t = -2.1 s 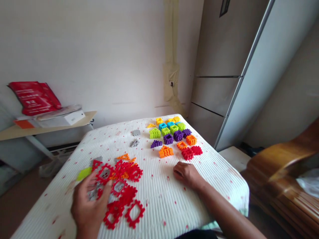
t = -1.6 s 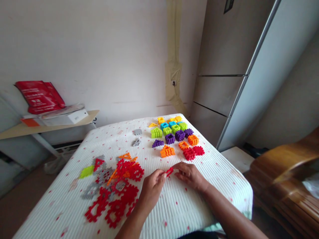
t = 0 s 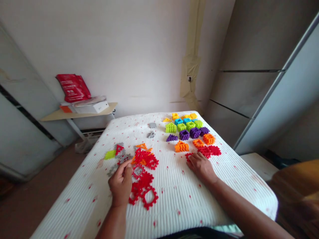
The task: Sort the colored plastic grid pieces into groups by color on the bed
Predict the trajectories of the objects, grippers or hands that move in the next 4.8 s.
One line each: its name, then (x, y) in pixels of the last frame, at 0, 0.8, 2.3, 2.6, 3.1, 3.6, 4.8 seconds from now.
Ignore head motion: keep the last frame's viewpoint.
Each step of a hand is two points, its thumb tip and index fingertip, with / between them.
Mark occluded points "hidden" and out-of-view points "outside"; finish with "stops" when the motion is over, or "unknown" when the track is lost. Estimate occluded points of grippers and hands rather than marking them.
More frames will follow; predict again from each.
red solid square piece: (145, 179) (146, 180) (180, 161) (212, 148) (215, 149) stops
left hand: (128, 166)/(129, 161) (149, 183)/(147, 178) (177, 164)/(173, 157) (175, 163)/(172, 158) (176, 164)/(173, 159) stops
right hand: (187, 160)/(190, 165) (182, 173)/(183, 178) (181, 169)/(181, 159) (208, 150)/(210, 145) (216, 151)/(218, 148) (214, 151)/(217, 149) (215, 153)/(217, 149)

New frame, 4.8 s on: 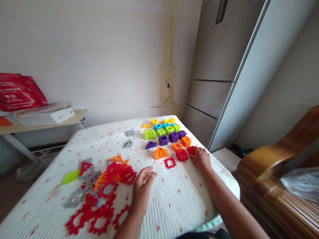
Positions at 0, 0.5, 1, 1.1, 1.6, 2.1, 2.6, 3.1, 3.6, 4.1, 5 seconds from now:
red square frame piece: (122, 218) (122, 218) (122, 218) (122, 218) (122, 220) (126, 199) (147, 182) (149, 186) (148, 186) (169, 162) (167, 162)
left hand: (155, 172)/(152, 169) (157, 176)/(157, 174) (157, 183)/(161, 181) (157, 185)/(160, 183) (116, 230)/(123, 222) (124, 211)/(129, 206) (141, 178)/(143, 180) (138, 182)/(142, 178) (136, 182)/(138, 178) (137, 182)/(138, 179) (119, 181)/(125, 178)
right hand: (192, 154)/(193, 150) (187, 158)/(185, 158) (172, 168)/(173, 172) (172, 167)/(171, 170) (172, 171)/(168, 169) (163, 183)/(163, 186) (156, 183)/(153, 179) (153, 195)/(156, 190) (150, 193)/(152, 186) (170, 164)/(172, 162) (164, 169)/(165, 171)

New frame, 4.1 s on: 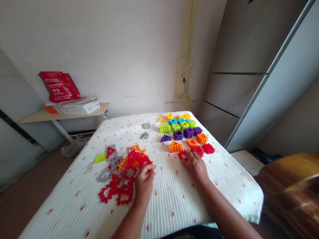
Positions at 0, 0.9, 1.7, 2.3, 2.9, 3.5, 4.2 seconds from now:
red square frame piece: hidden hidden hidden (165, 171) (183, 156) stops
left hand: (154, 169)/(155, 168) (139, 167)/(143, 164) (147, 170)/(148, 162) (159, 176)/(163, 165) (158, 175)/(159, 162) stops
right hand: (184, 159)/(186, 157) (180, 162)/(180, 164) (177, 166)/(177, 170) (171, 178)/(166, 167) (188, 161)/(184, 152) (184, 159)/(185, 152) (185, 159)/(185, 151)

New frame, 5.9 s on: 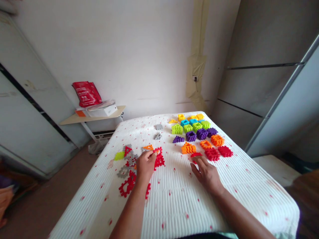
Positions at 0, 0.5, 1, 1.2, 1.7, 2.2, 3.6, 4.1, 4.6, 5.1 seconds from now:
red square frame piece: (157, 153) (181, 169) (183, 165) (197, 158) (197, 158) (196, 157) (196, 157) hidden hidden hidden
red square frame piece: hidden hidden hidden hidden hidden hidden (174, 168) (188, 158) (196, 156) (196, 157)
left hand: (155, 153)/(156, 153) (176, 168)/(174, 167) (178, 166)/(174, 164) (175, 166)/(173, 163) (175, 167)/(172, 164) (165, 164)/(166, 162) (168, 165)/(165, 158) (171, 164)/(166, 157) stops
right hand: (194, 164)/(191, 161) (181, 178)/(183, 167) (185, 172)/(186, 165) (196, 160)/(199, 154) (198, 160)/(200, 156) (193, 164)/(193, 163) (180, 179)/(181, 167) (189, 165)/(191, 157) (197, 160)/(201, 157) (197, 162)/(201, 158)

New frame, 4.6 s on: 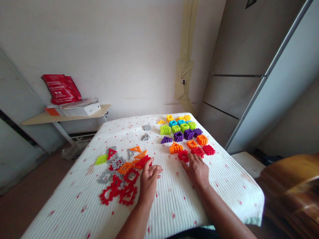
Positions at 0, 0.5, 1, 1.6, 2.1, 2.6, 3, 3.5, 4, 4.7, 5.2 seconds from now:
red square frame piece: (131, 177) (131, 177) hidden hidden (165, 166) (183, 156) stops
left hand: (158, 166)/(153, 159) (158, 166)/(154, 159) (142, 177)/(144, 174) (135, 173)/(138, 166) (162, 164)/(158, 157) (160, 163)/(156, 159) (159, 164)/(156, 159) (159, 165)/(156, 159) (148, 167)/(152, 164) (142, 166)/(144, 161) (140, 166)/(143, 162)
right hand: (184, 159)/(188, 156) (184, 161)/(187, 157) (179, 167)/(177, 164) (177, 167)/(176, 166) (169, 176)/(168, 164) (182, 161)/(184, 154) (184, 160)/(187, 156) (184, 160)/(187, 156) (175, 172)/(176, 174) (172, 175)/(176, 180) (173, 175)/(175, 179)

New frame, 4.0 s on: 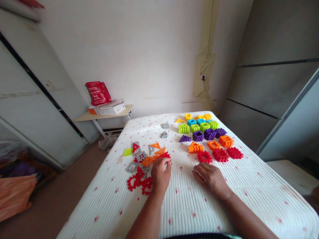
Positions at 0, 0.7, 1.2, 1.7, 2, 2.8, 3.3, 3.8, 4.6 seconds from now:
red triangle piece: hidden hidden hidden hidden hidden (182, 162) (186, 168) (191, 160) (190, 160)
left hand: (168, 163)/(171, 161) (162, 161)/(163, 157) (160, 161)/(163, 158) (160, 161)/(163, 158) (161, 162)/(162, 157) (183, 170)/(185, 167) (178, 168)/(187, 163) (185, 163)/(187, 164) (163, 160)/(163, 157)
right hand: (195, 171)/(196, 173) (192, 174)/(195, 180) (192, 175)/(195, 178) (192, 173)/(195, 179) (192, 173)/(195, 178) (194, 169)/(197, 175) (191, 178)/(194, 183) stops

